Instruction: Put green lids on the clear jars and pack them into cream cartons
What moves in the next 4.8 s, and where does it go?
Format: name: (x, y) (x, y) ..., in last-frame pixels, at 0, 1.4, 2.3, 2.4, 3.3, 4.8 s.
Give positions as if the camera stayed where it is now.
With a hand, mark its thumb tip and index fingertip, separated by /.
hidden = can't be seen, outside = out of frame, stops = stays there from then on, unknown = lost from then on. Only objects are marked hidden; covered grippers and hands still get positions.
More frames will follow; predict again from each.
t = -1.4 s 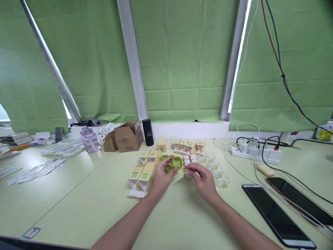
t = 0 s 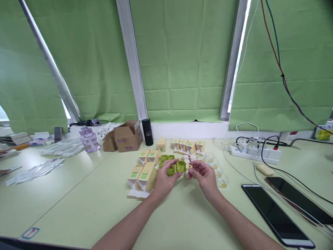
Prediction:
green square lid: (181, 167) (183, 171) (184, 173) (184, 173) (182, 169) (183, 170)
small gold ring fitting: (190, 167) hidden hidden hidden (182, 168) (179, 170)
left hand: (181, 172)/(179, 160) (185, 178)/(185, 165) (186, 179)/(185, 167) (186, 180)/(185, 167) (183, 174)/(182, 163) (181, 169)/(180, 173)
right hand: (188, 168)/(190, 165) (190, 171)/(185, 170) (190, 172)/(185, 173) (190, 172)/(185, 173) (190, 176)/(185, 164) (187, 175)/(184, 163)

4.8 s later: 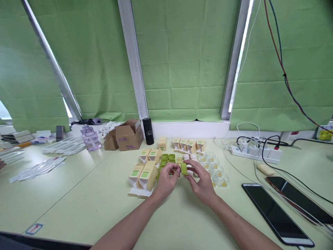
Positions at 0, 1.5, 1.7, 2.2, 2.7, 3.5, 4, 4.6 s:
left hand: (182, 168)/(181, 172) (181, 167)/(180, 171) (180, 167)/(179, 171) (180, 167)/(179, 171) (180, 166)/(178, 170) (184, 174)/(182, 162) stops
right hand: (188, 173)/(184, 162) (188, 174)/(185, 162) (188, 173)/(185, 162) (188, 173)/(185, 161) (189, 173)/(186, 161) (189, 174)/(185, 164) (189, 175)/(182, 169) (189, 175)/(182, 168)

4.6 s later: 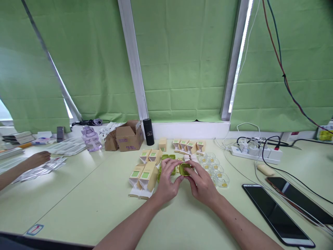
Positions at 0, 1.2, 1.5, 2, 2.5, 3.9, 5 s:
left hand: (185, 175)/(184, 164) (184, 174)/(183, 163) (184, 174)/(183, 163) (184, 173)/(183, 163) (181, 167)/(179, 166) (183, 171)/(179, 168) (185, 172)/(183, 161)
right hand: (190, 175)/(182, 169) (190, 175)/(182, 169) (189, 174)/(182, 170) (189, 175)/(182, 167) (189, 175)/(185, 163) (190, 171)/(185, 162) (196, 162)/(190, 160)

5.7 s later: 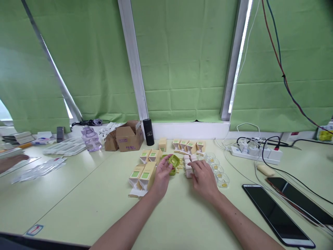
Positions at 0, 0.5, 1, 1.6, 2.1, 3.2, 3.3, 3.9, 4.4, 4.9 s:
green square lid: (174, 161) (174, 162) (174, 162) (174, 161) (175, 162) (177, 165) (177, 165) (177, 165) stops
white inner cap: (189, 173) (189, 173) (189, 172) (188, 168) (189, 165) (191, 166) (191, 166) (191, 167) (190, 164) (188, 166)
left hand: (173, 164)/(172, 155) (173, 165)/(172, 156) (173, 165)/(172, 157) (172, 163)/(171, 156) (174, 163)/(173, 156) (176, 164)/(177, 158) (176, 164)/(177, 158) (177, 165)/(177, 159) stops
right hand: (195, 174)/(188, 167) (191, 176)/(188, 171) (192, 175)/(189, 174) (189, 170)/(188, 166) (193, 164)/(190, 167) (190, 169)/(192, 162) (190, 170)/(191, 163) (188, 168)/(191, 163) (191, 168)/(191, 159) (189, 167)/(189, 163)

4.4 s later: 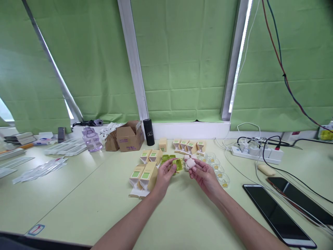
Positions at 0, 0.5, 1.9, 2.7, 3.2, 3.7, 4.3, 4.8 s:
white inner cap: (190, 164) (188, 165) (186, 168) (188, 167) (187, 168) (183, 167) (185, 171) (185, 171)
left hand: (178, 164)/(178, 159) (180, 165)/(180, 160) (189, 173)/(182, 169) (186, 173)/(180, 158) (182, 172)/(184, 161) (181, 168)/(180, 157) (184, 170)/(186, 162) (185, 170)/(185, 162)
right hand: (191, 167)/(191, 159) (189, 167)/(189, 163) (186, 168)/(185, 169) (188, 167)/(187, 163) (186, 168)/(187, 166) (183, 172)/(185, 166) (187, 174)/(181, 166) (187, 174)/(181, 166)

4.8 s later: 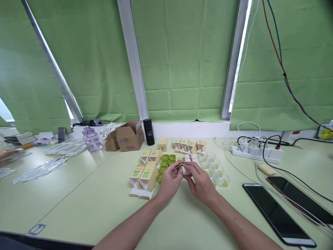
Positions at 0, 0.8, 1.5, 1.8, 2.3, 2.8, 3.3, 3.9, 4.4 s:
white inner cap: (185, 170) (185, 170) (184, 169) (185, 169) (185, 169) (185, 169) (185, 169) (189, 162) (188, 162)
left hand: (185, 169)/(184, 162) (188, 172)/(186, 160) (187, 171)/(186, 160) (187, 171)/(186, 160) (187, 171)/(186, 160) (187, 170)/(185, 159) (187, 172)/(184, 157) (176, 164)/(175, 159) (178, 171)/(181, 159)
right hand: (187, 174)/(180, 166) (188, 176)/(182, 164) (189, 174)/(182, 166) (189, 174)/(181, 165) (189, 173)/(182, 166) (187, 174)/(184, 162) (189, 173)/(185, 162) (189, 167)/(190, 158) (190, 164)/(189, 161)

